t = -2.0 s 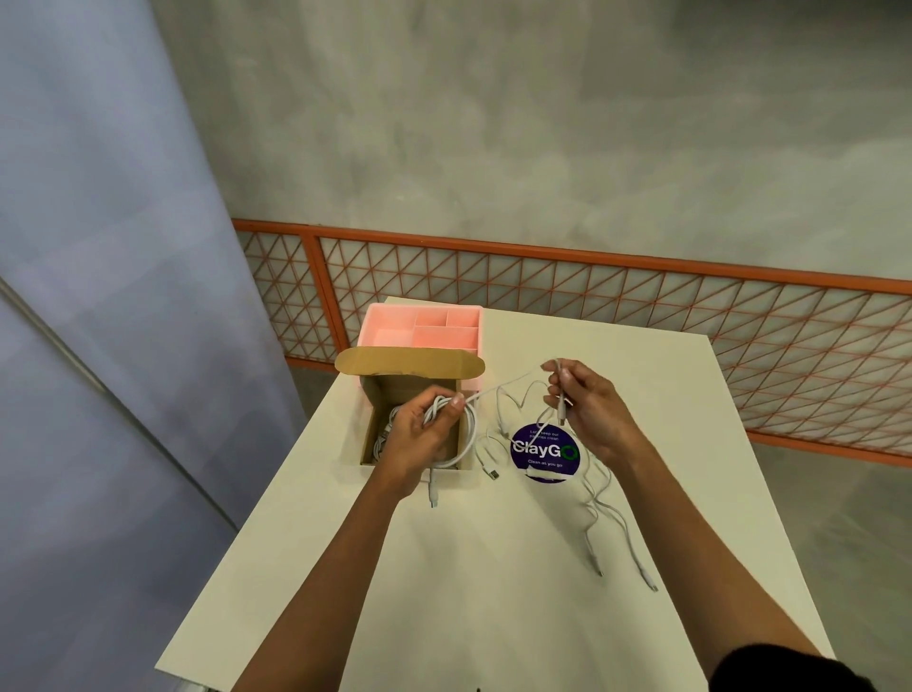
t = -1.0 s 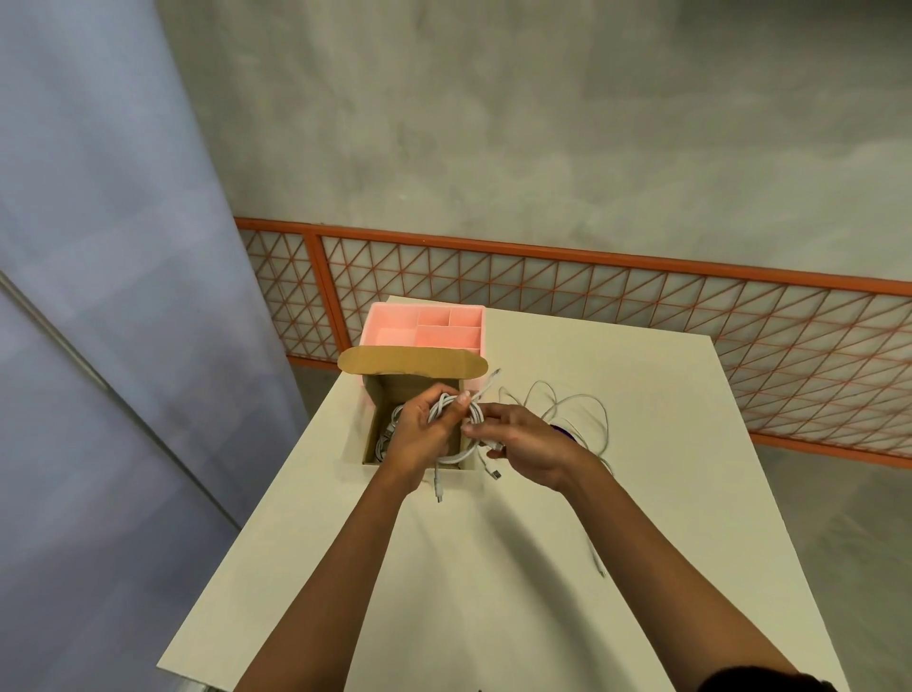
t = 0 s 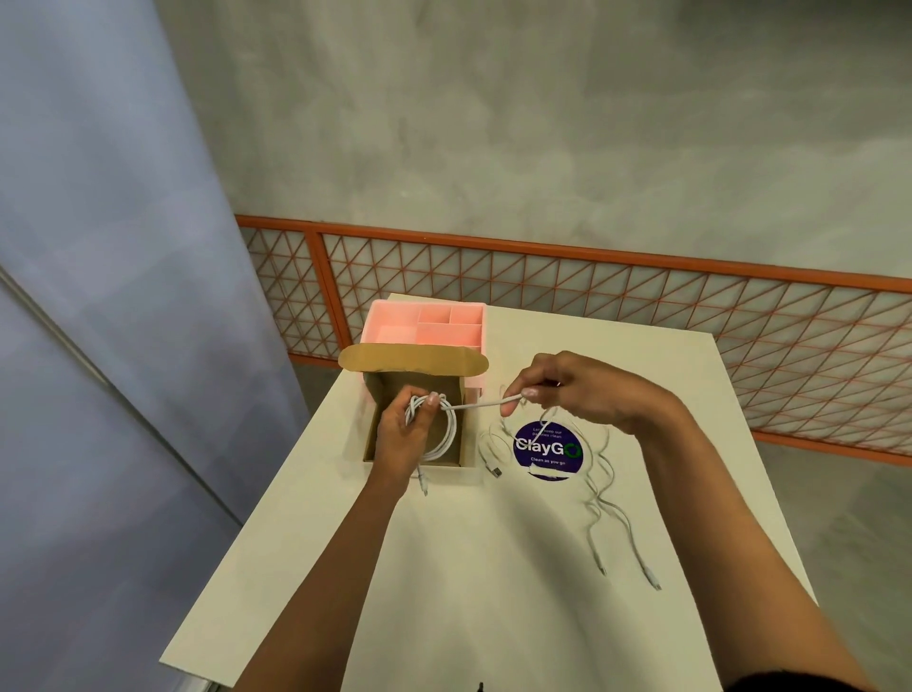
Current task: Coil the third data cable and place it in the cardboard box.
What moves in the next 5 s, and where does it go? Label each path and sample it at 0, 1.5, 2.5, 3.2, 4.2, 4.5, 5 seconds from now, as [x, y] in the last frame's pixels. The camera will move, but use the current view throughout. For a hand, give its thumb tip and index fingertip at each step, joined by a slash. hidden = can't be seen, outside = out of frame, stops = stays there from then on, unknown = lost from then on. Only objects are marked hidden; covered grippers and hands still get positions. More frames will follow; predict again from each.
light gray data cable: [435, 424] [473, 424] [467, 416] [463, 422] [440, 420] [437, 418] [456, 430]
left hand: [437, 392]/[439, 398] [461, 397]/[468, 416] [479, 394]/[486, 388] [475, 396]/[481, 390] [445, 397]/[443, 392] [442, 391]/[441, 390] [477, 422]/[482, 400]
right hand: [518, 391]/[497, 406] [583, 361]/[566, 361] [539, 406]/[537, 400] [480, 405]/[461, 417] [486, 464]/[487, 463] [510, 431]/[508, 426] [537, 391]/[528, 401]

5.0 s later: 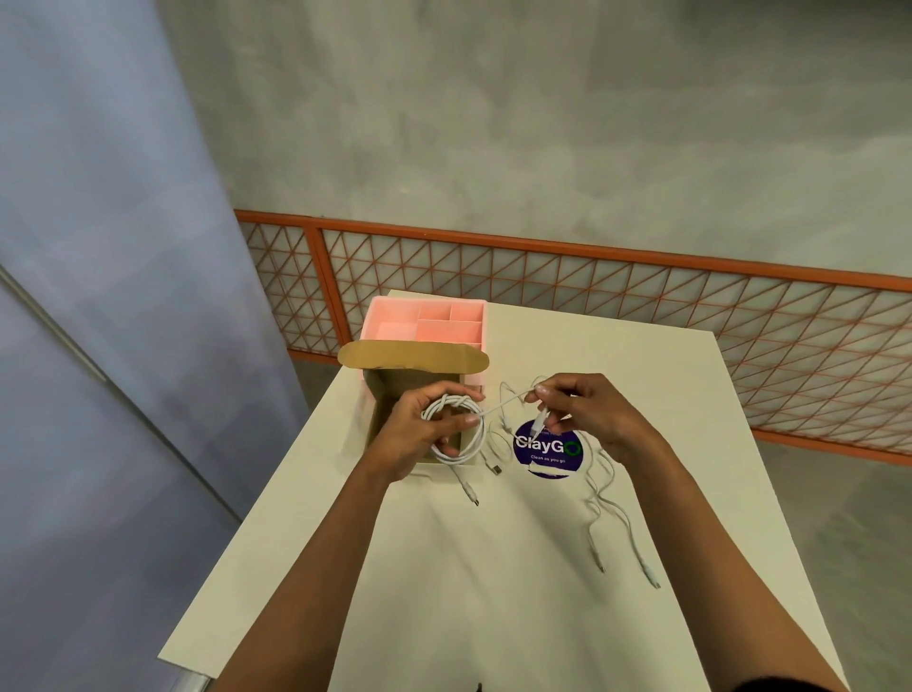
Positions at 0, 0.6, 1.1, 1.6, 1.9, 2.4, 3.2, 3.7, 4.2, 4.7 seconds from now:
left hand: [477, 421]/[482, 398] [483, 405]/[484, 391] [481, 406]/[481, 393] [465, 401]/[464, 389] [460, 405]/[461, 397] [459, 397]/[455, 386] [488, 420]/[472, 396] [489, 408]/[476, 386] [486, 405]/[470, 385] [487, 414]/[478, 397]
right hand: [538, 389]/[528, 399] [515, 413]/[503, 409] [482, 411]/[468, 419] [470, 443]/[470, 434] [479, 458]/[456, 450] [505, 446]/[499, 438] [508, 420]/[503, 412] [504, 409]/[497, 401] [486, 412]/[475, 413] [482, 430]/[477, 433]

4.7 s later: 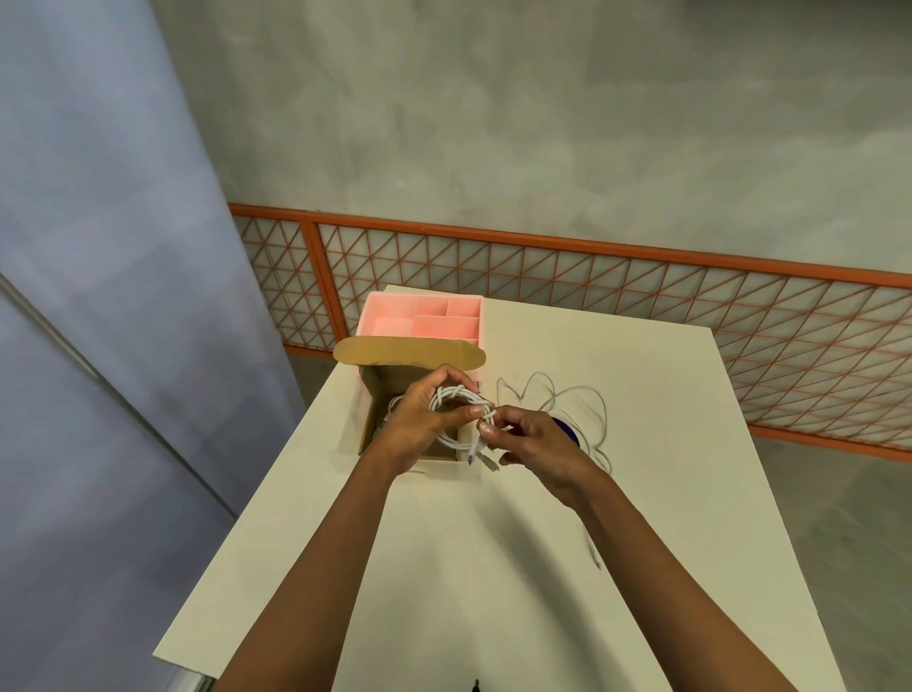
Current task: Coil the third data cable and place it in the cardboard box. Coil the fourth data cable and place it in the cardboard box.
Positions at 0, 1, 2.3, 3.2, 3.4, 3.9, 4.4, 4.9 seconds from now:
light gray data cable: [463, 418] [507, 389] [491, 397] [433, 429] [429, 425] [428, 434] stops
white USB data cable: [561, 463] [561, 463] [561, 463] [561, 463] [561, 463] [561, 463] [561, 463] [538, 450]
left hand: [484, 411]/[475, 394] [482, 404]/[487, 390] [471, 401]/[474, 401] [420, 420]/[414, 422] [419, 421]/[412, 422] [421, 426]/[414, 427] [410, 422]/[403, 425] [481, 419]/[482, 427]
right hand: [479, 427]/[473, 430] [503, 402]/[508, 408] [514, 389]/[512, 383] [455, 429]/[454, 420] [452, 421]/[450, 412] [447, 433]/[443, 422] [439, 442]/[436, 437] [539, 437]/[526, 427]

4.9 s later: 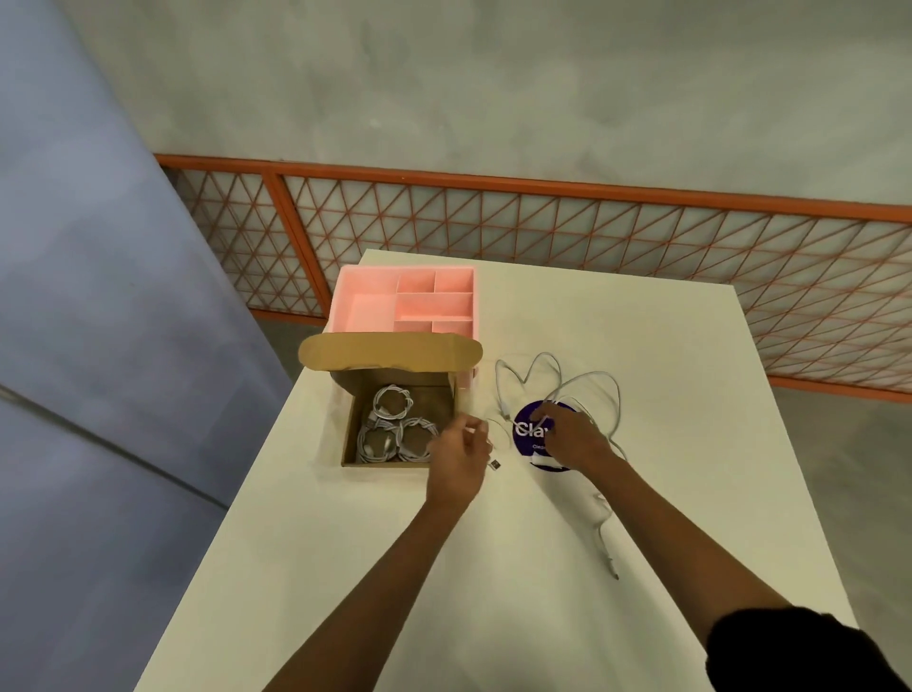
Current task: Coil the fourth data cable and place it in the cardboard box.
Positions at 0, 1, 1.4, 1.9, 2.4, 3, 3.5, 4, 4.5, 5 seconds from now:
white USB data cable: [550, 458] [587, 468] [577, 509] [553, 490] [541, 464] [500, 478] [483, 464] [477, 476] [458, 482] [462, 485]
left hand: [483, 423]/[483, 431] [570, 481]/[549, 454] [576, 522]/[549, 493] [518, 504]/[502, 481] [486, 449]/[492, 470] [480, 441]/[484, 471] [456, 425]/[502, 424] [450, 411]/[488, 394] [444, 409]/[468, 389] [466, 451]/[507, 447]
right hand: [548, 435]/[533, 421] [568, 435]/[534, 414] [544, 480]/[523, 465] [539, 461]/[538, 458] [535, 448]/[539, 447] [496, 431]/[507, 430] [513, 420]/[507, 447] [488, 476]/[502, 515] [470, 493]/[499, 527] [468, 421]/[488, 456]

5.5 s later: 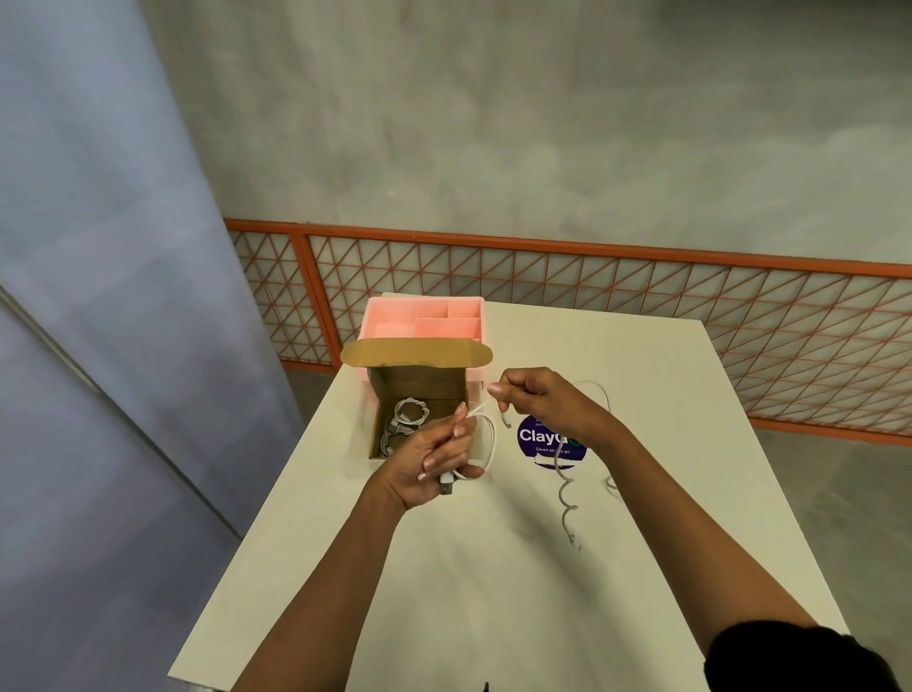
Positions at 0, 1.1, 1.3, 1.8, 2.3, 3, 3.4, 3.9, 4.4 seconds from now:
white USB data cable: [475, 441] [464, 417] [464, 417] [476, 436] [482, 432] [482, 429] stops
left hand: [472, 405]/[469, 435] [455, 377]/[476, 366] [458, 375]/[473, 362] [485, 395]/[505, 422] [492, 408]/[522, 429] [473, 394]/[461, 431] [465, 384]/[451, 425] [473, 391]/[465, 427] [472, 389]/[463, 418]
right hand: [488, 387]/[500, 411] [492, 439]/[500, 471] [484, 441]/[494, 473] [488, 431]/[503, 449] [509, 401]/[506, 400] [499, 405]/[494, 423] [492, 394]/[497, 415] [493, 387]/[499, 396] [488, 394]/[489, 394]

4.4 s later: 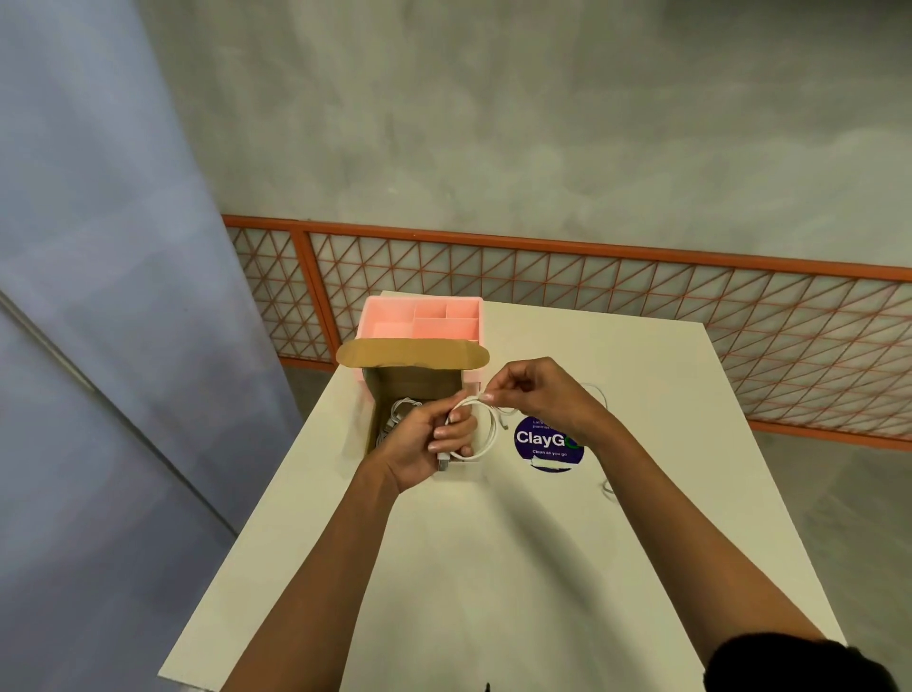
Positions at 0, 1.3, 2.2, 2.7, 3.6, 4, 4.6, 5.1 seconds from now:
white USB data cable: [473, 428] [475, 404] [487, 415] [481, 411] [483, 408] [486, 415] stops
left hand: [467, 393]/[457, 422] [456, 374]/[464, 402] [477, 385]/[492, 411] [464, 382]/[475, 396] [465, 381]/[474, 394] [475, 387]/[480, 390] [470, 386]/[483, 395] [467, 387]/[473, 400]
right hand: [483, 398]/[485, 398] [521, 396]/[514, 397] [508, 400]/[503, 398] [502, 420]/[481, 403] [507, 405]/[498, 400] [508, 397]/[497, 395] [515, 385]/[504, 385] [514, 406]/[504, 395]

